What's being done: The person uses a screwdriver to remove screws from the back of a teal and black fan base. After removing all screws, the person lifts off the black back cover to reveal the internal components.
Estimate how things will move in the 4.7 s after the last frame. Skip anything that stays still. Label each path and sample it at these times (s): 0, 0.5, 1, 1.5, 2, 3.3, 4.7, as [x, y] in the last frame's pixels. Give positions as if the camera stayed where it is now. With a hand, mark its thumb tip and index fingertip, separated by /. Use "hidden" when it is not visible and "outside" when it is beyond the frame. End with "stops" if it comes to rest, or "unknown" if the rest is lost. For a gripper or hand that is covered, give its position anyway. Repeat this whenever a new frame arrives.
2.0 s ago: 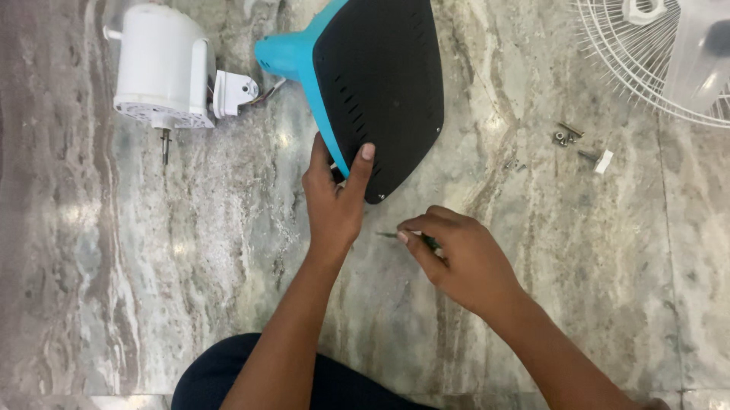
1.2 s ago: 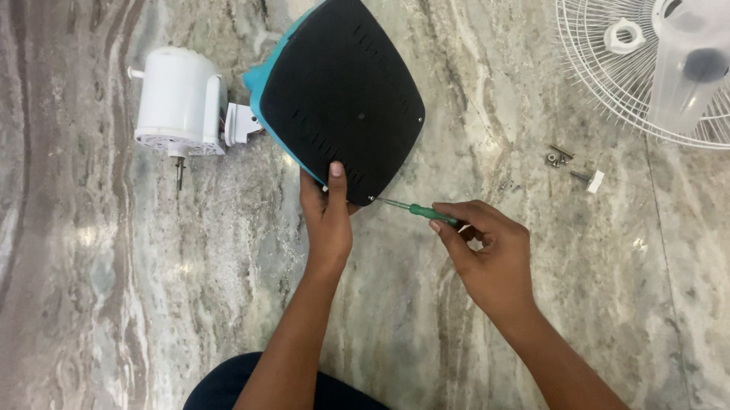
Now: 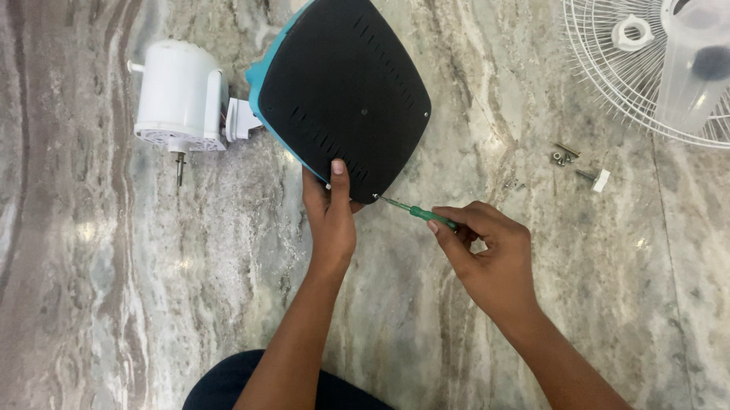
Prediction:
teal and black fan base: [342, 99] [346, 98] [348, 100] [352, 100] [353, 100] [354, 102] [361, 104]
green screwdriver: [421, 213] [421, 210] [423, 209] [426, 204] [423, 207] [426, 205] [448, 239]
small silver screw: [375, 196] [377, 195] [377, 197] [380, 197] [380, 198] [381, 198] [398, 206]
small silver screw: [427, 114] [428, 115] [427, 119] [429, 120] [430, 120] [430, 120] [448, 118]
left hand: [336, 162]/[320, 143] [339, 162]/[324, 141] [342, 162]/[329, 141] [346, 162]/[333, 139] [346, 161]/[329, 140] [347, 162]/[330, 141] [366, 169]/[346, 147]
right hand: [433, 227]/[433, 213] [435, 229]/[426, 214] [438, 222]/[432, 209] [448, 218]/[445, 196] [441, 220]/[442, 206] [446, 216]/[448, 200] [452, 209]/[436, 199]

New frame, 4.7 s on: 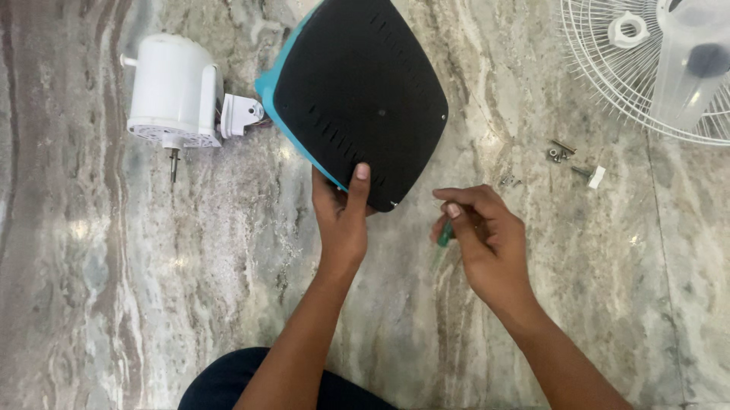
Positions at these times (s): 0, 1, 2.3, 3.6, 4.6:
teal and black fan base: [357, 100] [377, 113] [299, 107] [323, 107] [327, 98]
green screwdriver: [444, 237] hidden [480, 197] [460, 171] [463, 172]
small silver screw: [394, 204] [503, 182] hidden hidden hidden
small silver screw: [444, 116] [452, 131] [397, 137] [415, 146] [423, 139]
left hand: [362, 166]/[340, 144] [389, 179]/[355, 150] [265, 171]/[283, 157] [288, 172]/[321, 162] [329, 155]/[324, 154]
right hand: [448, 207]/[432, 197] [506, 192]/[511, 183] [469, 197]/[472, 185] [481, 189]/[477, 174] [472, 182]/[468, 167]

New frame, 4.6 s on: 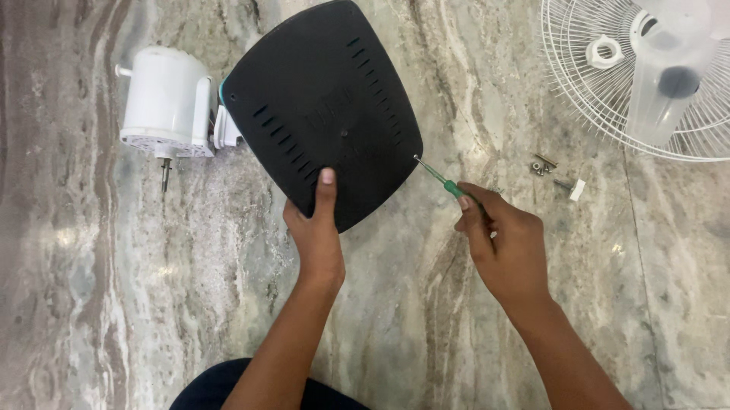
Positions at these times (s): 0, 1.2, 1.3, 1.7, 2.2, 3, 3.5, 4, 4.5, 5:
teal and black fan base: [323, 116] [328, 122] [328, 122] [329, 122] [335, 124] [343, 133] [347, 136] stops
small silver screw: [415, 157] [420, 160] [421, 160] [421, 160] [421, 167] [420, 180] stops
left hand: [325, 171]/[318, 169] [340, 182]/[328, 177] [339, 183]/[329, 178] [340, 183]/[330, 182] [341, 184]/[338, 180] [346, 188]/[341, 186] [352, 190]/[351, 203] stops
right hand: [462, 199]/[458, 185] [466, 195]/[461, 184] [468, 195]/[464, 183] [467, 195]/[463, 184] [468, 197]/[466, 185] [458, 204]/[456, 182] [468, 208]/[453, 188] [462, 208]/[455, 193] [460, 208]/[457, 192] [456, 210]/[449, 198]

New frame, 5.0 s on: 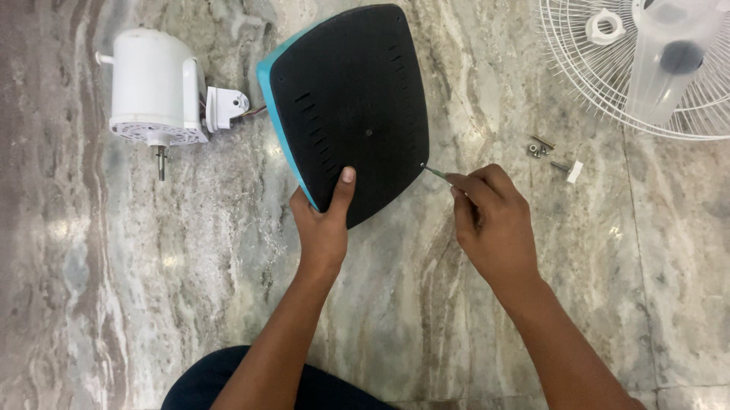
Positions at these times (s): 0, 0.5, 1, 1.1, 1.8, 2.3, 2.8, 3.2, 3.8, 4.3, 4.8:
teal and black fan base: [347, 114] [349, 115] [346, 110] [345, 109] [344, 108] [343, 110] [344, 111] [347, 109] [346, 108] [346, 105] [330, 97]
green screwdriver: [454, 182] [453, 185] [456, 190] [454, 188] [459, 182] [459, 183] [463, 186] [460, 180] [459, 183] [453, 194] [447, 196]
small silver screw: [422, 165] [422, 166] [425, 161] [424, 161] [423, 158] [423, 160] [423, 162] [424, 159] [425, 157] [424, 155] [413, 144]
left hand: [350, 170]/[350, 184] [352, 170]/[351, 183] [348, 165]/[350, 176] [347, 164]/[349, 176] [348, 166]/[351, 180] [346, 165]/[349, 172] [348, 166]/[352, 180] [351, 164]/[352, 179] [351, 162]/[350, 179] [352, 161]/[352, 172] [335, 155]/[321, 160]
right hand: [455, 191]/[447, 178] [451, 193]/[446, 181] [446, 188]/[446, 178] [447, 190]/[446, 174] [455, 187]/[450, 175] [461, 182]/[455, 172] [459, 186]/[454, 173] [457, 185]/[449, 172] [456, 189]/[446, 174] [444, 195]/[447, 188] [451, 207]/[438, 196]

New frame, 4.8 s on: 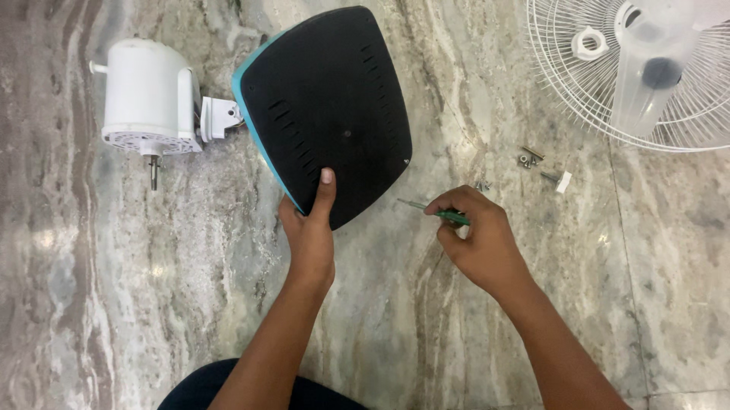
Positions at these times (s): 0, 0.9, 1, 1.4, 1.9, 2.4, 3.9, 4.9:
teal and black fan base: [325, 116] [331, 120] [331, 121] [336, 123] [338, 130] [341, 128] [334, 125] [325, 114]
green screwdriver: [440, 213] [459, 186] [458, 187] [453, 190] [460, 193] [464, 179] [459, 185] [460, 175]
small silver screw: [406, 162] [414, 166] [415, 166] [414, 170] [415, 175] [418, 173] [415, 171] [413, 160]
left hand: [330, 173]/[316, 176] [335, 178]/[324, 175] [335, 178]/[325, 175] [339, 179]/[336, 178] [342, 182]/[341, 181] [343, 182]/[342, 179] [335, 178]/[333, 172] [328, 169]/[326, 168]
right hand: [444, 224]/[432, 213] [462, 189]/[456, 177] [460, 190]/[454, 178] [461, 198]/[447, 185] [463, 202]/[456, 184] [475, 185]/[493, 173] [475, 189]/[477, 176] [479, 185]/[483, 172]

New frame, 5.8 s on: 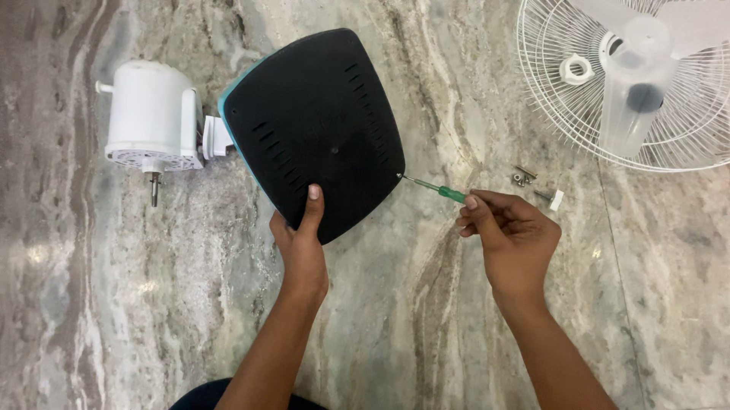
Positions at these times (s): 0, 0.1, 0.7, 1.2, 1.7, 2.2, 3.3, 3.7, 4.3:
green screwdriver: [448, 192] [447, 195] [447, 193] [444, 195] [443, 192] [445, 196] [447, 207] [443, 205] [464, 183]
right hand: [471, 197]/[471, 191] [470, 198]/[469, 192] [466, 201]/[468, 191] [457, 206]/[461, 193] [458, 205]/[460, 193] [458, 210]/[463, 196] [461, 212]/[469, 192] [474, 200]/[475, 187] [491, 188]/[496, 180]

